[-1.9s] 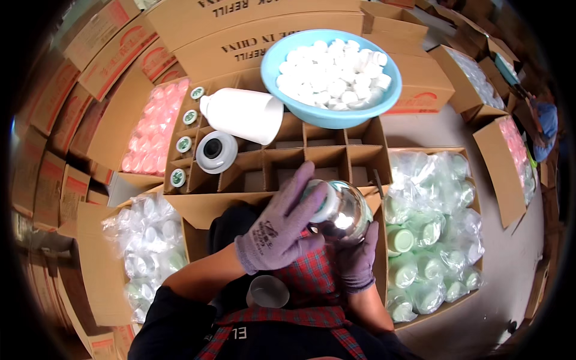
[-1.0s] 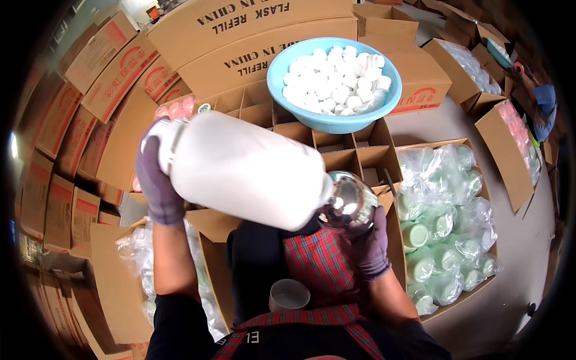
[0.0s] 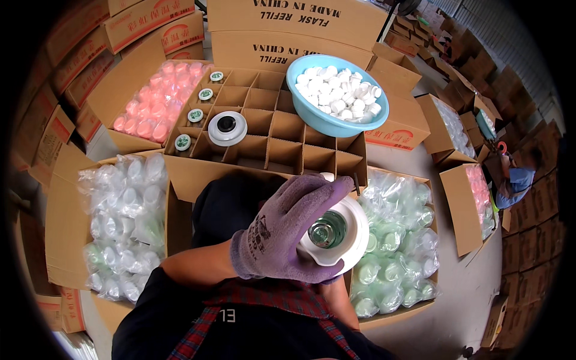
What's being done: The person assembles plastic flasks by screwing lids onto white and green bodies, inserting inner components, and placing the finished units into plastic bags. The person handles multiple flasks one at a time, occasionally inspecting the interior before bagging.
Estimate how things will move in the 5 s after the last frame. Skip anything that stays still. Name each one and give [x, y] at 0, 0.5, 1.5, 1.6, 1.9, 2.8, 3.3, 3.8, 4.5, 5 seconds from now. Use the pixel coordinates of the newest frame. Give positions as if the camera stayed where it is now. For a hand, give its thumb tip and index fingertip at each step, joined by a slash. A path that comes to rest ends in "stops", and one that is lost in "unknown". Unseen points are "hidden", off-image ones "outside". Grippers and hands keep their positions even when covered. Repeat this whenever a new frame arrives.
white flask body with handle: [335, 232] [341, 240] [351, 212] [349, 211] [347, 216] [347, 230] [332, 238] [298, 220] [280, 234] [265, 209]
silver glass flask liner: [327, 230] [331, 244] [345, 195] [341, 193] hidden hidden hidden hidden hidden [265, 196]
white flask base with black plug: [227, 128] [227, 128] [227, 128] [227, 128] [227, 128] [227, 128] [227, 128] [227, 128] [227, 128] [248, 139]
white cup lid: [249, 262] [249, 262] [249, 262] [249, 262] [249, 262] [254, 259] [241, 229] [236, 224] hidden hidden
white flask stopper: hidden hidden [347, 160] [344, 163] [316, 182] [305, 222] hidden hidden hidden hidden
left hand: [336, 259]/[348, 183] [335, 267]/[350, 196] [342, 150]/[354, 121] [340, 163]/[350, 133] [307, 207]/[313, 170] [250, 279]/[249, 233] [234, 213]/[261, 198] [233, 234]/[226, 190] [217, 189]/[212, 169] [246, 139]/[233, 116]
right hand: [311, 230]/[321, 204] [361, 248]/[338, 223] [370, 234]/[358, 220] [370, 233]/[358, 218] [346, 245]/[358, 234] [379, 250]/[371, 238] [351, 269]/[360, 247] [351, 236]/[350, 218] [288, 233]/[297, 220] [291, 184]/[285, 167]

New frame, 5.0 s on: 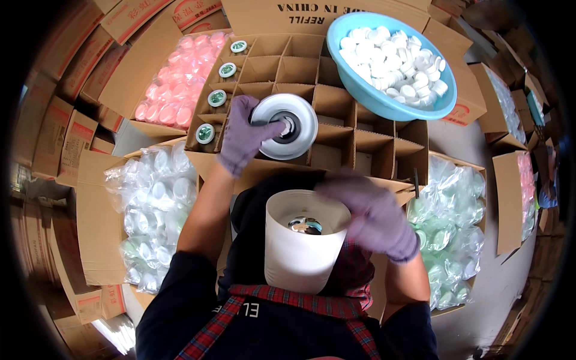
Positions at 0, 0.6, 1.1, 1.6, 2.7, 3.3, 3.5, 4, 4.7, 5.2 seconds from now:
white flask body with handle: [303, 243] [302, 253] [302, 249] [303, 252] [301, 253] [293, 277] [302, 288] [303, 278] [294, 295] [306, 308]
white flask base with black plug: [284, 127] [306, 208] [306, 208] [308, 211] [305, 209] [299, 245] [300, 304] [315, 268] [323, 308] [337, 315]
two-pronged wooden tool: [416, 183] [416, 183] [416, 183] [416, 183] [416, 183] [416, 183] [416, 183] [394, 230] [329, 321] [342, 312]
left hand: [281, 129]/[262, 99] [274, 231]/[298, 212] [255, 174]/[277, 160] [268, 194]/[281, 173] [275, 182]/[292, 161] [284, 204]/[308, 175] [312, 239]/[322, 238] [260, 261]/[271, 254] [329, 252]/[327, 258] [297, 290]/[284, 276]
right hand: [340, 213]/[333, 181] [339, 234]/[321, 213] [347, 236]/[343, 195] [327, 292]/[327, 226] [317, 289]/[320, 211] [325, 286]/[316, 250] [322, 327]/[305, 312] [384, 202]/[399, 185] [346, 346]/[342, 338] [343, 323]/[347, 313]

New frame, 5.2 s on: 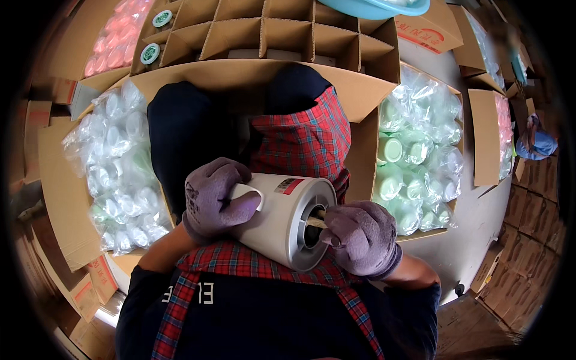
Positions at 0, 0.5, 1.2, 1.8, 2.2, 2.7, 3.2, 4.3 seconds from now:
white flask body with handle: [274, 219] [258, 174] [250, 142] [250, 173] stops
white flask base with black plug: [313, 225] [283, 141] hidden hidden hidden hidden hidden hidden
white cup lid: hidden hidden [295, 80] [249, 100] stops
two-pronged wooden tool: [320, 220] [427, 113] [378, 74] stops
clear plastic bag: hidden hidden hidden hidden [457, 163] [457, 165] [486, 133] outside
left hand: [259, 196]/[242, 182] [204, 128]/[210, 111] [213, 152]/[206, 139] [158, 177]/[151, 175] [144, 172]/[136, 163] [126, 140]/[117, 130] [142, 122]/[137, 84] [187, 43]/[181, 28]
right hand: [324, 236]/[326, 220] [446, 114]/[449, 107] [392, 110]/[410, 97] [382, 84]/[387, 65] [357, 144]/[363, 131] [428, 155]/[433, 152] [429, 120]/[422, 114] [339, 29]/[342, 15]

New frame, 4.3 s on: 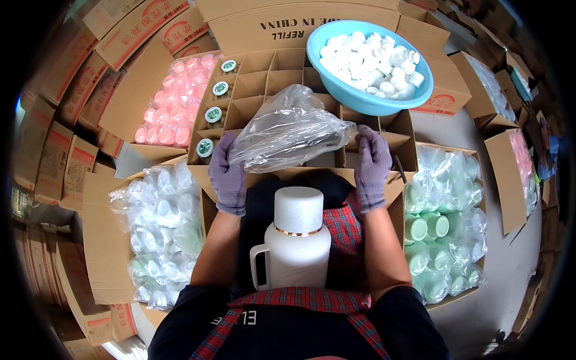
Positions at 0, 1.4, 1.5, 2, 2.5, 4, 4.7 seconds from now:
white flask body with handle: [297, 258] [297, 258] [297, 258] [279, 274] [463, 234] hidden hidden
clear plastic bag: [290, 130] [297, 197] [289, 214] [308, 248] [476, 238] hidden hidden
green flask body with handle: hidden hidden hidden hidden hidden [434, 231] [294, 246]
left hand: [241, 151]/[234, 135] [250, 233]/[249, 225] [246, 254]/[240, 242] [240, 269]/[235, 246] [279, 261]/[283, 242] [268, 238]/[274, 225] [287, 240]/[276, 199]
right hand: [361, 138]/[362, 123] [330, 225]/[330, 210] [329, 247]/[331, 237] [303, 271]/[287, 258] [480, 242]/[486, 228] [456, 210]/[456, 211] [312, 244]/[321, 195]

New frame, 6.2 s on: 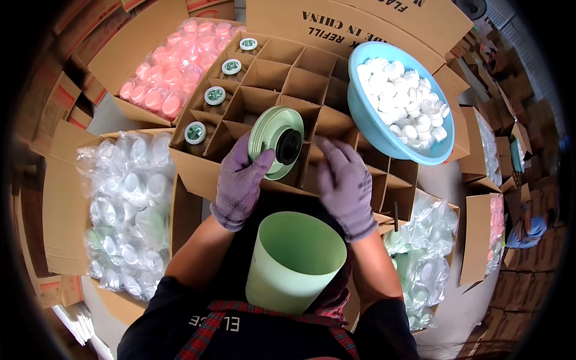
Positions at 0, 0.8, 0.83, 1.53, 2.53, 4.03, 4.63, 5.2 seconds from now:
green flask body with handle: [293, 263] [293, 263] [293, 263] [293, 263] [298, 305] [372, 284] [354, 275] [345, 261]
green flask base with black plug: [277, 142] [295, 147] [290, 146] [328, 146] [319, 144] stops
silver glass flask liner: [195, 133] [195, 133] [195, 133] [186, 92] hidden [371, 281] [337, 250] hidden
green cup lid: hidden hidden hidden hidden [225, 298] [278, 294] [263, 288] [263, 288]
left hand: [272, 154]/[274, 131] [281, 158]/[276, 129] [279, 157]/[273, 128] [162, 90]/[154, 58] [242, 321]/[237, 271] [283, 315]/[296, 271] [401, 126]/[400, 113] [315, 243]/[325, 207]
right hand: [316, 169]/[317, 143] [293, 164]/[308, 120] [296, 164]/[309, 117] [305, 182]/[322, 143] [341, 309]/[340, 289] [392, 304]/[381, 280] [347, 299]/[364, 291] [374, 293]/[359, 278]

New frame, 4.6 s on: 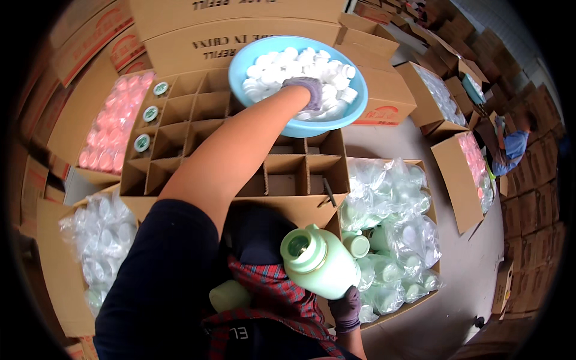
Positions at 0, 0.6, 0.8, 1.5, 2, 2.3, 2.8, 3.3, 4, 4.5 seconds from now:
green flask body with handle: [324, 265] [293, 251] [285, 255] [275, 270] [280, 280] [327, 249] [321, 258] [316, 258] [279, 259] [223, 275]
green cup lid: [229, 296] [229, 296] [229, 296] [229, 296] [229, 296] [245, 296] [251, 288] [211, 283] [212, 286] hidden
white flask stopper: hidden [231, 223] [201, 244] [183, 273] [214, 294] [291, 227] [267, 241] hidden hidden hidden
left hand: [312, 107]/[309, 96] [227, 237]/[219, 202] [201, 244]/[201, 212] [175, 254]/[182, 252] [220, 284]/[241, 259] [230, 305]/[240, 282] [258, 302]/[248, 264] [200, 295]/[193, 241] [225, 309]/[189, 271] [233, 152]/[211, 146]
right hand: [325, 290]/[340, 278] [337, 276]/[318, 265] [323, 288]/[312, 272] [316, 306]/[308, 284] [321, 290]/[305, 281] [361, 274]/[349, 259] [338, 282]/[343, 275] [343, 297]/[343, 278] [342, 248]/[326, 248] [204, 267]/[209, 235]

